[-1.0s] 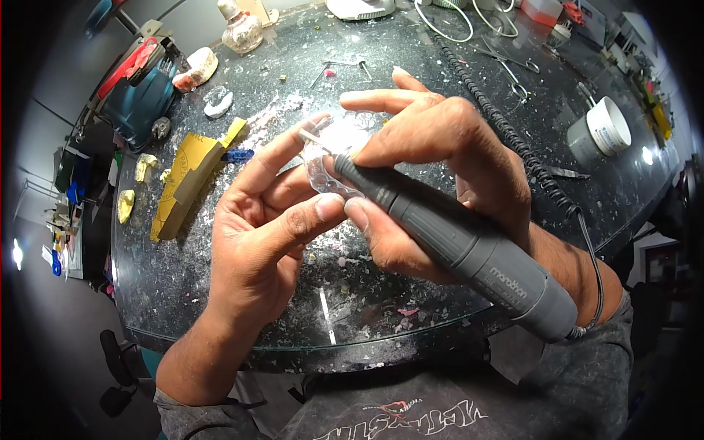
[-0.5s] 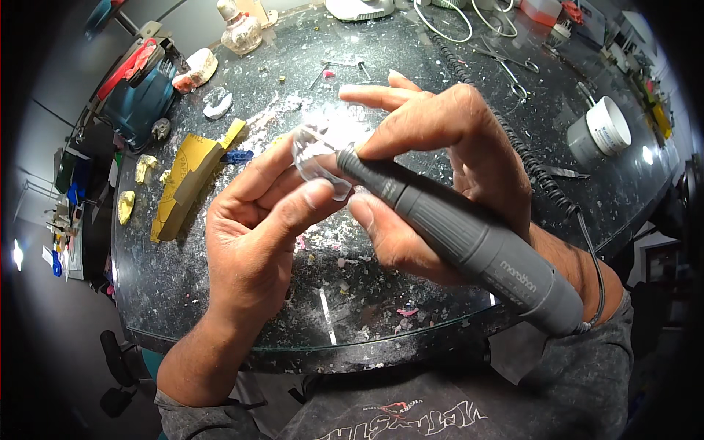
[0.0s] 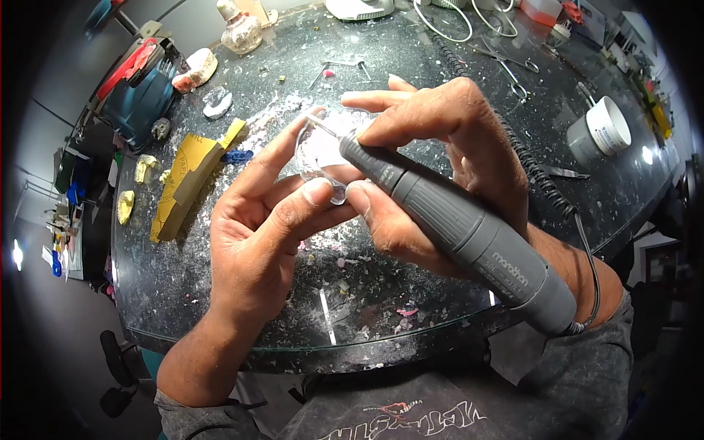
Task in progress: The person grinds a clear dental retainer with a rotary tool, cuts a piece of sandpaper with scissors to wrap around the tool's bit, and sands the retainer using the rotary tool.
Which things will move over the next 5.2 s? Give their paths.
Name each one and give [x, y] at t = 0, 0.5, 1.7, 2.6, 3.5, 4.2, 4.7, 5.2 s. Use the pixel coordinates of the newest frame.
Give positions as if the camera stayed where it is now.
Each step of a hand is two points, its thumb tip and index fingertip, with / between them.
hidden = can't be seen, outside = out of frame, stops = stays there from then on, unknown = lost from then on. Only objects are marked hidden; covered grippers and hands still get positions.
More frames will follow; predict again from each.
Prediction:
clear dental retainer: [319, 163] [315, 164] [310, 170] [310, 169] [312, 170] [311, 175] stops
gray rotary tool: [453, 223] [442, 234] [439, 236] [442, 234] [441, 238] [441, 243] [443, 245] [446, 239]
left hand: [316, 190]/[310, 122] [293, 177]/[303, 134] [308, 179]/[314, 149] [309, 186]/[322, 156] [309, 182]/[321, 166] [322, 191]/[320, 168] [332, 200]/[324, 167] [331, 203]/[323, 167]
right hand: [371, 196]/[366, 142] [353, 205]/[366, 163] [360, 218]/[356, 158] [355, 216]/[366, 171] [356, 214]/[365, 174] [368, 206]/[370, 159] [365, 212]/[365, 165] [371, 201]/[377, 160]

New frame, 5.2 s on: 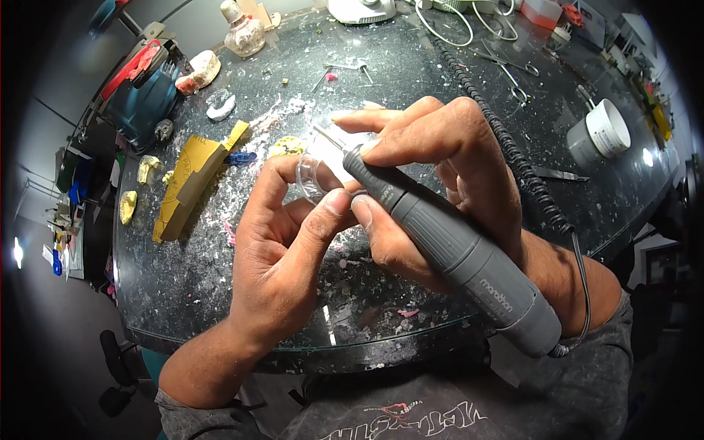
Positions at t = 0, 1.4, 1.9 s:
clear dental retainer: [315, 178] [352, 186] [360, 198]
gray rotary tool: [447, 240] [485, 186] [481, 199]
left hand: [334, 204]/[326, 169] [328, 199]/[347, 168] [336, 216]/[358, 173]
right hand: [373, 203]/[380, 163] [376, 173]/[374, 116] [365, 181]/[365, 119]

